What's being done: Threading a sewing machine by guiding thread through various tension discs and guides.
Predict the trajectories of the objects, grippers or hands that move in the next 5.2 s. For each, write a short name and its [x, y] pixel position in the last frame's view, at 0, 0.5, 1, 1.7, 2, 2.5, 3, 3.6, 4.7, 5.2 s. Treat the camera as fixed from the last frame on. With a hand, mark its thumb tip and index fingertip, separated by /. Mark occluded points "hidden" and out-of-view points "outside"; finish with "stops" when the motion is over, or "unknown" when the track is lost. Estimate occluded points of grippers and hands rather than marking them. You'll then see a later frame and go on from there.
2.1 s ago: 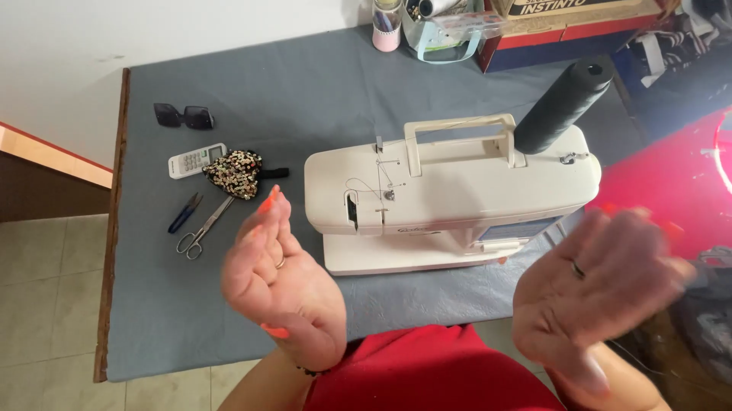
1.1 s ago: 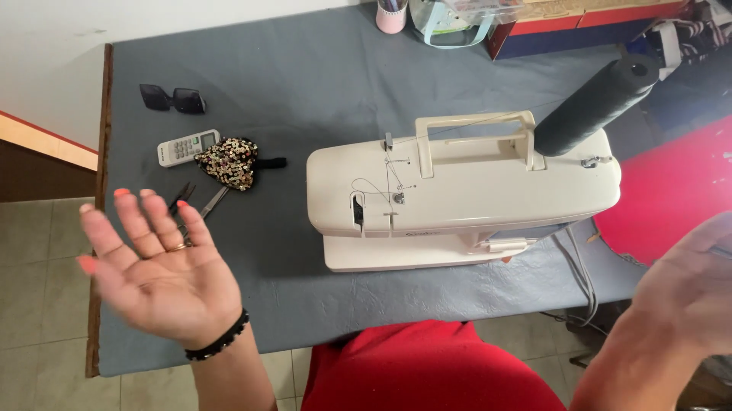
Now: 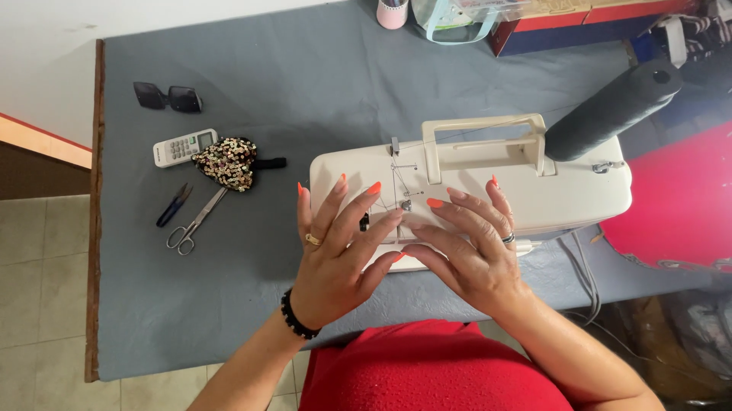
thin dark sewing thread: [395, 185] [394, 222] [400, 241] [401, 257] [405, 258] [407, 244] [371, 238] [374, 239] [350, 243] [340, 261]
left hand: [399, 245]/[399, 218] [390, 269]/[388, 228] [396, 257]/[420, 242] [400, 296]/[411, 311] [397, 291]/[403, 264] [409, 259]/[418, 273] [373, 233]/[378, 250] [367, 240]/[366, 241] [345, 246]/[348, 244] [350, 258]/[337, 257]
right hand: [405, 246]/[417, 227] [402, 254]/[394, 252] [413, 300]/[405, 296] [405, 275]/[390, 265] [424, 289]/[409, 284] [428, 284]/[424, 285] [427, 293]/[424, 281] [432, 287]/[425, 279] [415, 296]/[403, 284] [413, 296]/[403, 286]

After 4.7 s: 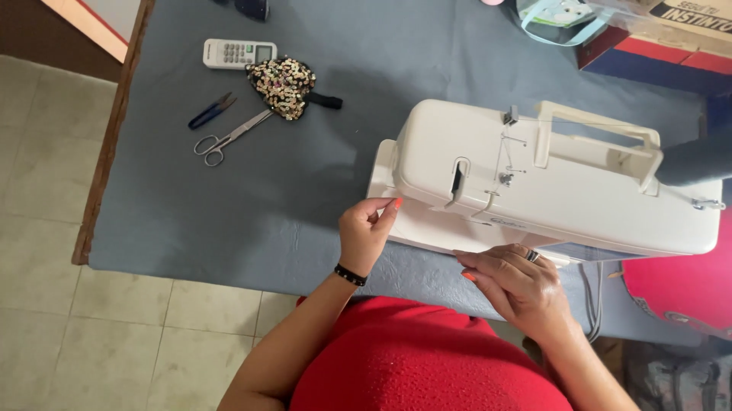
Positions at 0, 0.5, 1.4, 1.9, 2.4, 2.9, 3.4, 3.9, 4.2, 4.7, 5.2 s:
thin dark sewing thread: [412, 202] [424, 213] [513, 176] [499, 150] [458, 199] [409, 213] [470, 190] stops
left hand: [396, 205]/[397, 204] [414, 216]/[408, 210] [479, 169]/[487, 167] [466, 133]/[463, 149] [418, 212]/[409, 220] [384, 226]/[377, 213] [396, 193]/[404, 158] [386, 196]/[397, 165] [375, 194]/[389, 168] [389, 198]/[393, 164] [392, 187]/[399, 161]
right hand: [475, 272]/[465, 257] [466, 272]/[457, 260] [728, 208]/[695, 248] [701, 214]/[692, 185] [700, 220]/[715, 187] [652, 263]/[621, 243] [595, 234]/[570, 241] [589, 234]/[563, 243] [576, 236]/[552, 248] [569, 237]/[546, 250] [564, 237]/[541, 251]

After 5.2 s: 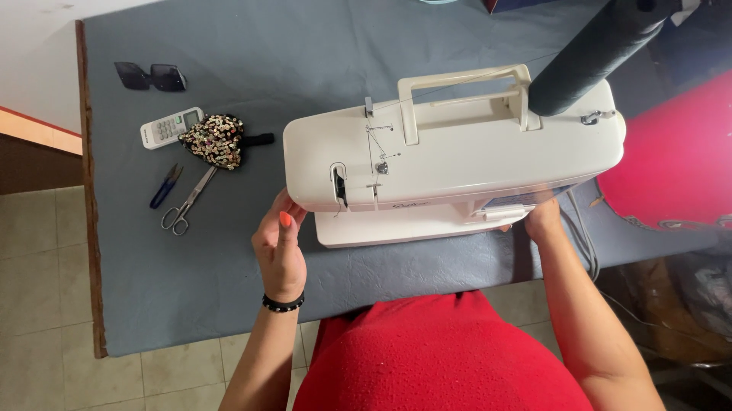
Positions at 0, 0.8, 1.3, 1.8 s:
left hand: [287, 212]/[294, 184] [265, 193]/[276, 170] outside [349, 6]/outside
right hand: [515, 186]/[500, 207] [540, 190]/[521, 206] unknown

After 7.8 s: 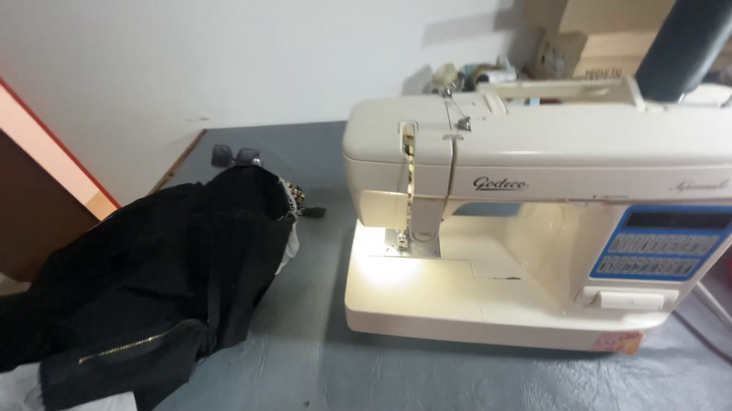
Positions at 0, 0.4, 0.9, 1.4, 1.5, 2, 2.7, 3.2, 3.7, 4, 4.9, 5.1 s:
thin dark sewing thread: [406, 205] [406, 205] [408, 280] [403, 301] [411, 247] [407, 286] [412, 219] [411, 244] [411, 261] [415, 276] [429, 315] [442, 292]

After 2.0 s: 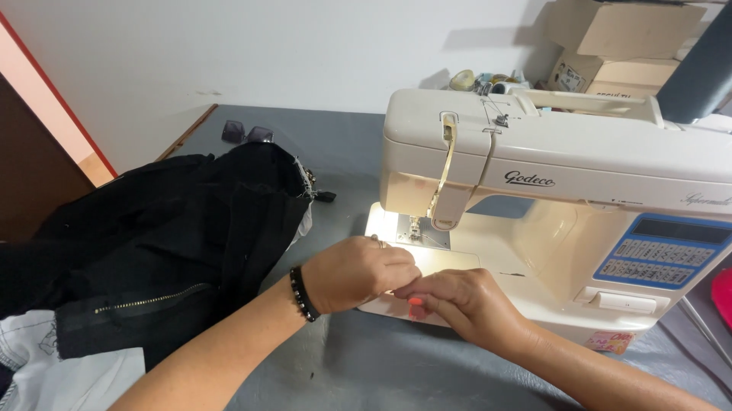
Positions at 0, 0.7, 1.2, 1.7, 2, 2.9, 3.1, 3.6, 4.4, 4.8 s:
thin dark sewing thread: [412, 280] [419, 220] [417, 242] [417, 257] [418, 272] [428, 311] [443, 290] [420, 226] [415, 234] [436, 227]
left hand: [393, 263]/[391, 283] [388, 223]/[388, 235] [400, 234]/[400, 244] [404, 241]/[415, 248] [406, 267]/[416, 275] [418, 313]/[400, 322] [402, 299]/[407, 286] [409, 233]/[408, 224] [408, 242]/[394, 228] [417, 243]/[414, 226]
right hand: [420, 296]/[402, 292] [442, 240]/[447, 240] [429, 260]/[437, 261] [422, 290]/[423, 296] [432, 292]/[426, 289] [451, 323]/[441, 322] [463, 317]/[454, 305] [476, 324]/[463, 301] [487, 295]/[475, 274] [456, 234]/[450, 221]

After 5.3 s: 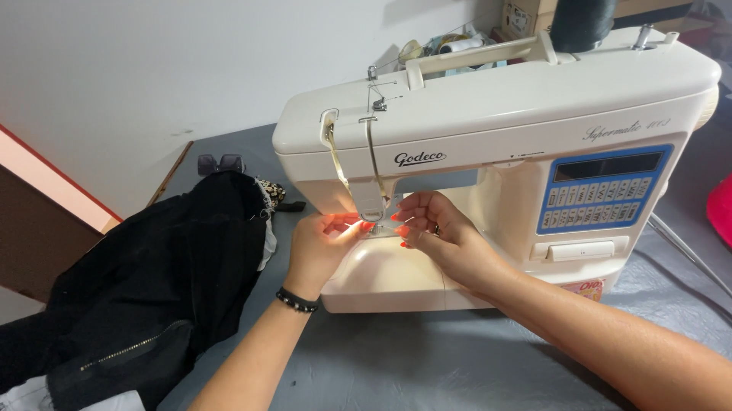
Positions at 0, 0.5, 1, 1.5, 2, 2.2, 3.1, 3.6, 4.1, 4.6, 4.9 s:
thin dark sewing thread: [383, 224] [379, 213] [366, 211] [380, 78] [357, 74] [380, 53] outside outside outside outside outside
left hand: [370, 224]/[359, 216] [368, 213]/[359, 200] [360, 227]/[357, 208] [234, 154]/[233, 135] [328, 80]/[334, 74] [370, 58]/[367, 72] outside/[417, 0] [447, 4]/outside [460, 78]/[467, 2] outside outside
right hand: [407, 232]/[402, 208] [404, 231]/[402, 209] [404, 251]/[397, 246] [392, 62]/[386, 57] [373, 59]/[367, 60] [374, 37]/[372, 43] outside outside outside outside outside

